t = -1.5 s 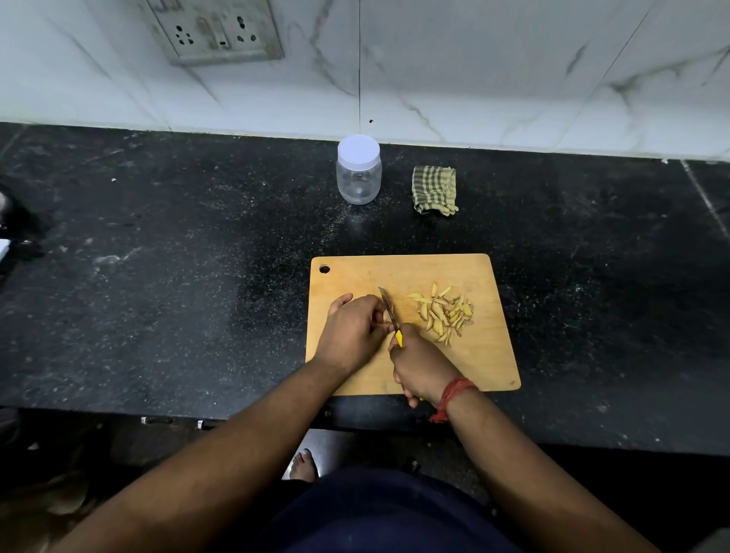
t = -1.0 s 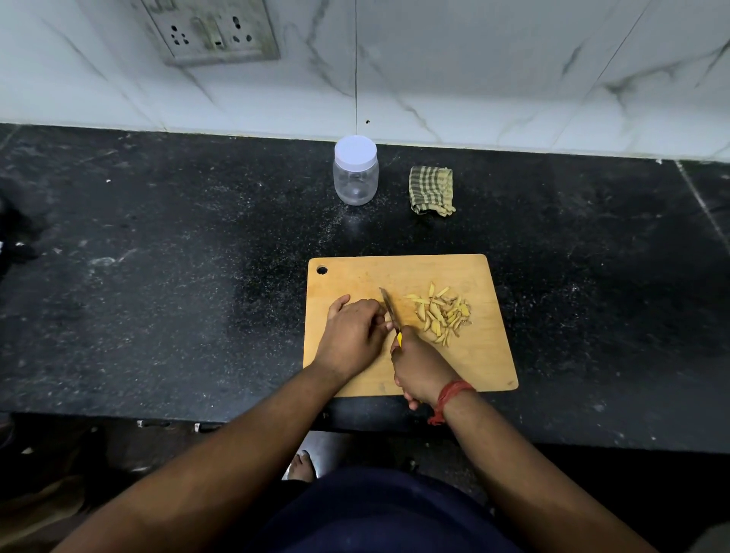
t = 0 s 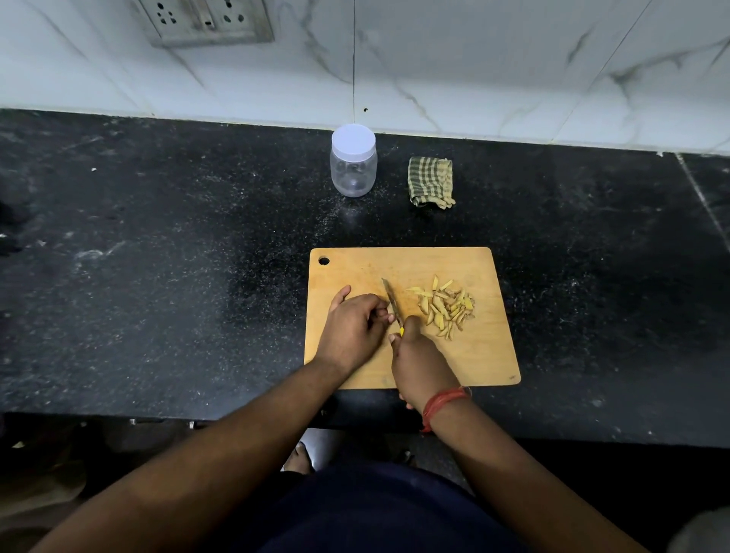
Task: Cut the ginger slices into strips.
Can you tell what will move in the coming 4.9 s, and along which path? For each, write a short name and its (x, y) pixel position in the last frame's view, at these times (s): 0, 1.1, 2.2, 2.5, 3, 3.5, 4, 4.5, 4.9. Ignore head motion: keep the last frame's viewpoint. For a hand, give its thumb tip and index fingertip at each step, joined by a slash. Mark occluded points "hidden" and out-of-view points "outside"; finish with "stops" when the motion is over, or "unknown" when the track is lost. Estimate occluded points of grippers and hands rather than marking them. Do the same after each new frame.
yellow-handled knife: (397, 312) (395, 307) (405, 330) (420, 327) (424, 326) (430, 324) (427, 326) (419, 336) (410, 331)
ginger slice: (390, 310) (390, 308) (405, 317) (405, 317) (405, 317) (405, 319) (401, 323) stops
left hand: (388, 313)/(383, 312) (388, 311)/(384, 311) (381, 307)/(382, 308) (380, 309)/(383, 303) (391, 310)/(392, 286) (412, 333)/(402, 304) (414, 336)/(391, 305) (397, 329)/(395, 315) (393, 332)/(390, 323)
right hand: (396, 336)/(400, 329) (405, 340)/(405, 321) (415, 365)/(408, 347) (412, 348)/(408, 352) (417, 341)/(413, 345) (422, 338)/(417, 340) (416, 339)/(414, 346) (418, 358)/(418, 350) (421, 381)/(415, 341)

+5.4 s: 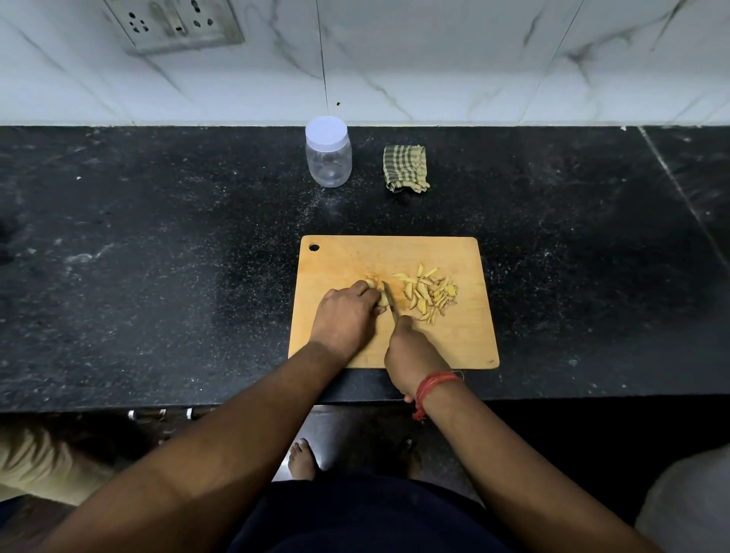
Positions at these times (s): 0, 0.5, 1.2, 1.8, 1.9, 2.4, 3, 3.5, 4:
yellow-handled knife: (394, 309) (405, 336) (394, 311) (404, 319) (401, 315) (395, 312) (391, 313) (407, 322) (395, 314)
right hand: (407, 348)/(402, 324) (419, 380)/(412, 350) (408, 353)/(402, 324) (421, 359)/(413, 329) (417, 351)/(408, 327) (413, 347)/(405, 325) (406, 356)/(402, 317) (420, 356)/(411, 334) (409, 345)/(399, 331)

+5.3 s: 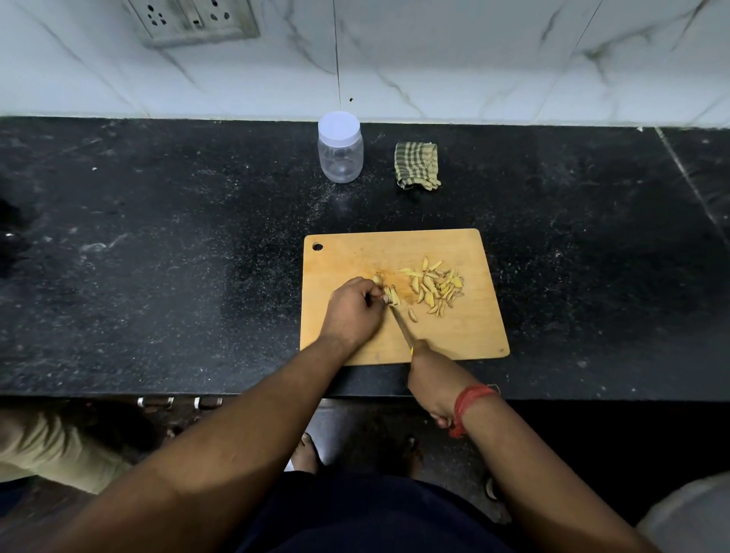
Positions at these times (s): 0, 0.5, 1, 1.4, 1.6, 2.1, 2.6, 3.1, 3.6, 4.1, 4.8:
yellow-handled knife: (406, 333) (398, 306) (394, 306) (391, 306) (394, 314) (408, 345) (415, 324) (415, 322) (407, 322) (401, 318) (401, 318)
right hand: (422, 374)/(412, 349) (409, 336)/(401, 321) (402, 340)/(395, 315) (403, 343)/(397, 312) (407, 354)/(401, 318) (425, 381)/(412, 371) (421, 351)/(414, 338) (419, 347)/(413, 337) (417, 350)/(409, 346) (409, 362)/(406, 327) (410, 364)/(412, 321)

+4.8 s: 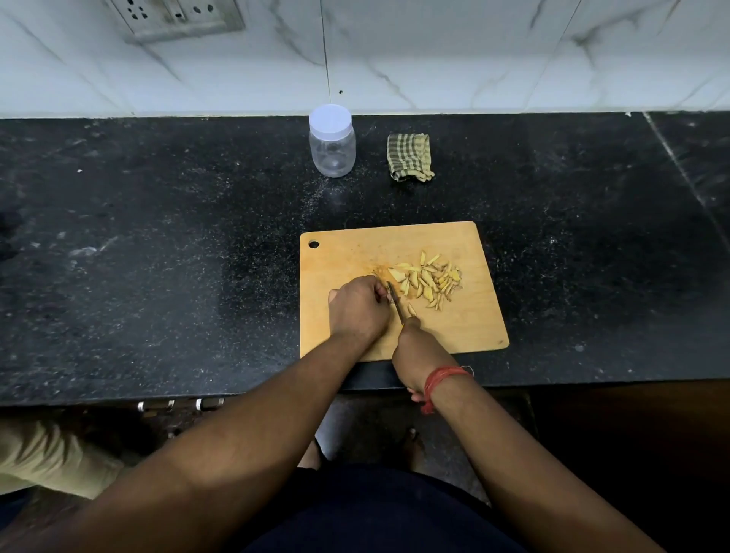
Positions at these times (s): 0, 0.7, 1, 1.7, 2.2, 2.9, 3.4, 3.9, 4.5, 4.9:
yellow-handled knife: (400, 310) (448, 301) (453, 295) (439, 282) (432, 283) (420, 308) (419, 308) (416, 312) (422, 316) (427, 302)
left hand: (377, 297)/(385, 299) (392, 298)/(392, 302) (423, 297)/(420, 300) (384, 275)/(387, 270) (394, 295)/(394, 274) (397, 298)/(390, 273) (392, 290)/(386, 281) (386, 282)/(389, 286) (379, 286)/(384, 286) (384, 292)/(382, 283)
right hand: (412, 355)/(411, 313) (447, 325)/(440, 330) (448, 316)/(442, 320) (433, 299)/(430, 305) (426, 301)/(423, 307) (428, 330)/(420, 329) (425, 333)/(417, 328) (422, 338)/(413, 340) (433, 342)/(425, 340) (431, 324)/(423, 317)

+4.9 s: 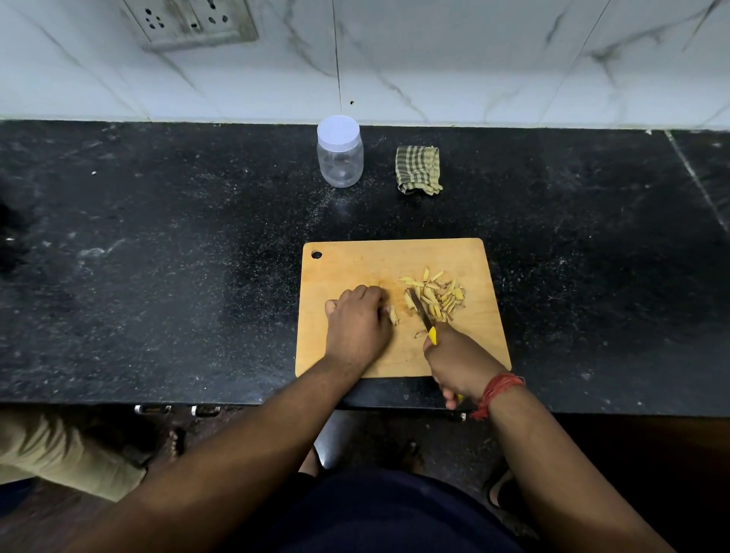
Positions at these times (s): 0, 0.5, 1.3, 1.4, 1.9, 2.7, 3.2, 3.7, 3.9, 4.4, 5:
yellow-handled knife: (427, 320) (425, 319) (419, 332) (418, 332) (411, 327) (406, 325) (418, 320) (419, 322) (415, 326) (408, 323) (407, 330)
left hand: (384, 307)/(383, 298) (397, 316)/(390, 298) (398, 315)/(392, 294) (397, 315)/(391, 290) (389, 333)/(390, 307) (390, 337)/(391, 312) (401, 322)/(393, 288) (396, 322)/(399, 287) (394, 329)/(392, 297) (394, 336)/(395, 310) (396, 336)/(393, 314)
right hand: (430, 344)/(422, 336) (426, 341)/(420, 334) (425, 362)/(415, 356) (425, 359)/(416, 354) (418, 350)/(410, 347) (417, 365)/(414, 327) (424, 348)/(421, 331) (423, 350)/(419, 331) (421, 354)/(415, 333) (417, 366)/(414, 332) (413, 373)/(416, 333)

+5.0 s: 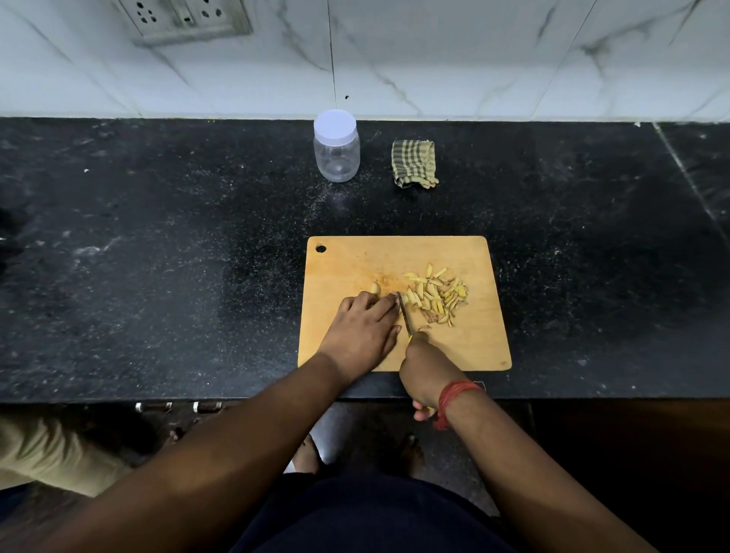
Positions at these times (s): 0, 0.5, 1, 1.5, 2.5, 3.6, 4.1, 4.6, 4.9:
yellow-handled knife: (407, 322) (415, 341) (442, 319) (434, 302) (399, 301) (399, 301) (404, 308) (410, 323) (408, 322)
ginger slice: (375, 288) (375, 288) (379, 290) (383, 291) (386, 288) (388, 291) (388, 292) (392, 294) (395, 293)
left hand: (396, 327)/(393, 306) (398, 323)/(396, 306) (413, 316)/(412, 302) (373, 292)/(375, 283) (388, 296)/(382, 281) (385, 321)/(386, 294) (386, 321)/(385, 295) (385, 321)/(388, 289) (385, 319)/(389, 288)
right hand: (414, 363)/(416, 324) (421, 379)/(415, 362) (441, 345)/(435, 334) (430, 322)/(426, 324) (410, 331)/(401, 320) (413, 343)/(410, 311) (419, 352)/(413, 313) (420, 359)/(417, 328) (421, 372)/(422, 327)

